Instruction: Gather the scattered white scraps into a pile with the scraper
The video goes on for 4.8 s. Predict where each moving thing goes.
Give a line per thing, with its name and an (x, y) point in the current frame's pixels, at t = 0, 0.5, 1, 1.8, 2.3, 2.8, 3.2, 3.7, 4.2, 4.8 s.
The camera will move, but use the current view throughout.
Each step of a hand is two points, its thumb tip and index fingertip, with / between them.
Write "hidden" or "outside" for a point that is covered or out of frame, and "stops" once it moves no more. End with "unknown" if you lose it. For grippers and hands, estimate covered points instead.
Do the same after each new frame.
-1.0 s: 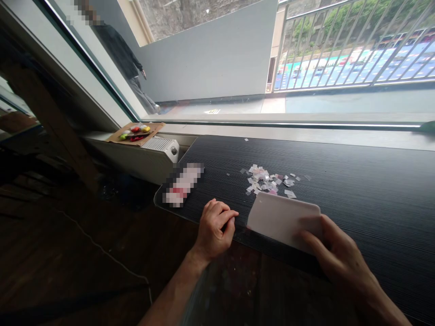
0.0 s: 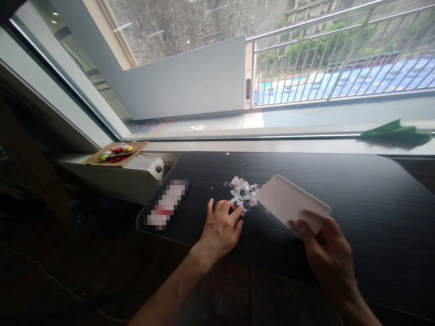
white plastic scraper: (294, 205) (282, 209) (272, 218) (275, 220) (272, 223) (288, 233) (315, 235) (302, 220) (300, 232) (305, 229)
white square paper scrap: hidden (236, 218) (236, 222) (234, 222) (238, 223) (248, 233) (256, 232) (256, 232) (256, 232) (291, 266)
thin white paper sliver: hidden hidden hidden hidden hidden hidden (268, 239) (272, 241) (272, 259) (272, 259)
left hand: (237, 223)/(243, 212) (231, 221)/(235, 217) (229, 230)/(234, 225) (228, 235)/(235, 225) (227, 236)/(232, 229) (218, 238)/(225, 229) (211, 247)/(219, 237) (214, 250)/(222, 240) (213, 253)/(222, 241) (212, 254)/(221, 242)
right hand: (296, 218)/(299, 215) (291, 223)/(288, 219) (286, 229)/(282, 225) (289, 232)/(285, 228) (288, 235)/(284, 231) (302, 246)/(297, 242) (332, 249)/(330, 246) (318, 226)/(316, 214) (318, 226)/(308, 213) (321, 226)/(316, 220)

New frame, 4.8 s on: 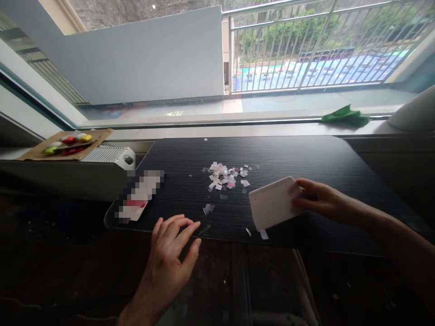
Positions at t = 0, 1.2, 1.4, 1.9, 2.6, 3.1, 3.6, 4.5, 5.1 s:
white plastic scraper: (276, 203) (263, 205) (268, 211) (263, 200) (246, 195) (233, 205) (234, 213) (260, 184) (239, 197)
thin white paper sliver: (248, 232) (250, 237) (253, 239) hidden hidden hidden hidden hidden hidden
translucent grey scrap: (208, 208) (208, 208) (208, 208) (208, 208) (208, 208) (202, 228) (201, 233) hidden hidden
right hand: (288, 198)/(285, 194) (277, 202)/(274, 196) (282, 207)/(280, 203) (278, 205)/(279, 201) (254, 199)/(256, 195) (240, 207)/(243, 201) (245, 215)/(247, 211) (269, 193)/(272, 187) (251, 198)/(252, 193)

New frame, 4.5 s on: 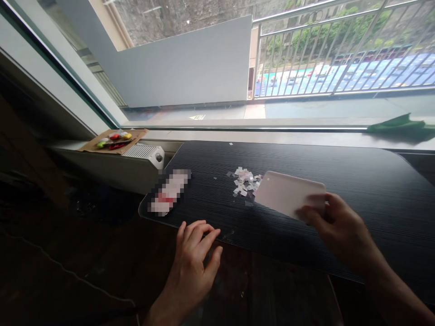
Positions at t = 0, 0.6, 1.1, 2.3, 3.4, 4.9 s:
white plastic scraper: (290, 195) (265, 206) (270, 196) (253, 208) (258, 221) (309, 199)
left hand: (214, 246)/(222, 233) (212, 245)/(220, 233) (209, 247)/(217, 234) (203, 249)/(215, 232) (204, 248)/(217, 231) (230, 229)/(235, 214)
right hand: (301, 207)/(304, 201) (279, 209)/(280, 203) (280, 205)/(281, 200) (266, 213)/(266, 210) (271, 224)/(272, 222) (325, 210)/(325, 204)

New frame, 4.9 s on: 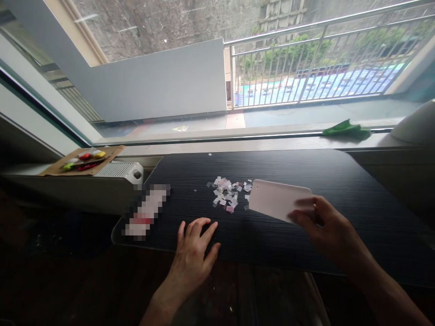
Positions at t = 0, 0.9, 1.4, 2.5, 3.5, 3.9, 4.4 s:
white plastic scraper: (281, 201) (266, 200) (262, 199) (272, 222) (261, 239) (258, 240) (277, 210)
left hand: (212, 241)/(217, 224) (219, 233)/(225, 220) (223, 230)/(230, 216) (199, 255)/(206, 238) stops
right hand: (293, 210)/(294, 204) (279, 210)/(278, 203) (276, 209)/(276, 205) (287, 227)/(286, 224) (278, 244)/(277, 239) (274, 245)/(271, 242) (291, 228)/(290, 220)

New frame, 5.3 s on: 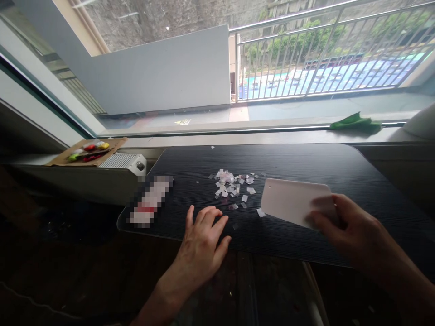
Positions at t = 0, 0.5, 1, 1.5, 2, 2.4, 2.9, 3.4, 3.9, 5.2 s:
white plastic scraper: (297, 203) (314, 206) (303, 219) (306, 227) (314, 226) (314, 227) (277, 194) (307, 215) (300, 224) (263, 223)
white square paper scrap: (261, 213) (280, 239) (278, 244) (281, 253) (281, 255) hidden hidden hidden hidden hidden
white square paper scrap: (245, 198) (245, 198) (245, 198) (245, 198) (245, 198) (245, 198) (250, 207) (272, 243) (271, 248) hidden
left hand: (222, 233)/(229, 219) (203, 244)/(211, 228) (201, 245)/(210, 228) (203, 244)/(211, 228) (204, 245)/(211, 228) (204, 245)/(212, 228) (204, 247)/(213, 229) (203, 246)/(211, 229) (203, 246)/(211, 229) (203, 249)/(215, 229)
right hand: (306, 210)/(308, 204) (333, 215)/(330, 210) (319, 222)/(316, 220) (325, 230)/(320, 227) (334, 232)/(331, 228) (335, 233)/(333, 228) (293, 202)/(292, 198) (323, 218)/(322, 215) (318, 228)/(314, 226) (276, 228)/(276, 226)

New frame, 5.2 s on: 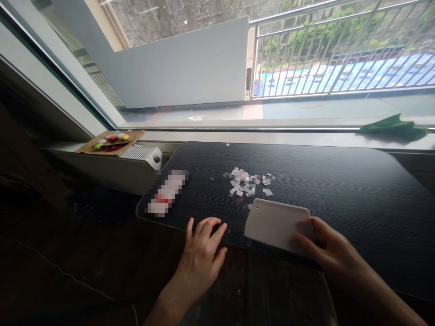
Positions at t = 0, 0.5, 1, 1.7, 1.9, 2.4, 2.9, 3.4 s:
white plastic scraper: (279, 226) (271, 233) (272, 234) (289, 206) (276, 218) (263, 219) (265, 230) (267, 231)
left hand: (215, 245)/(228, 226) (216, 245)/(228, 227) (214, 245)/(228, 227) (213, 248)/(228, 231) (214, 249)/(228, 231) (209, 247)/(221, 232) stops
right hand: (294, 233)/(292, 231) (290, 240)/(288, 238) (289, 245)/(287, 243) (299, 223)/(299, 216) (293, 227)/(290, 219) (282, 227)/(274, 222) (283, 235)/(273, 230) (281, 234)/(273, 232)

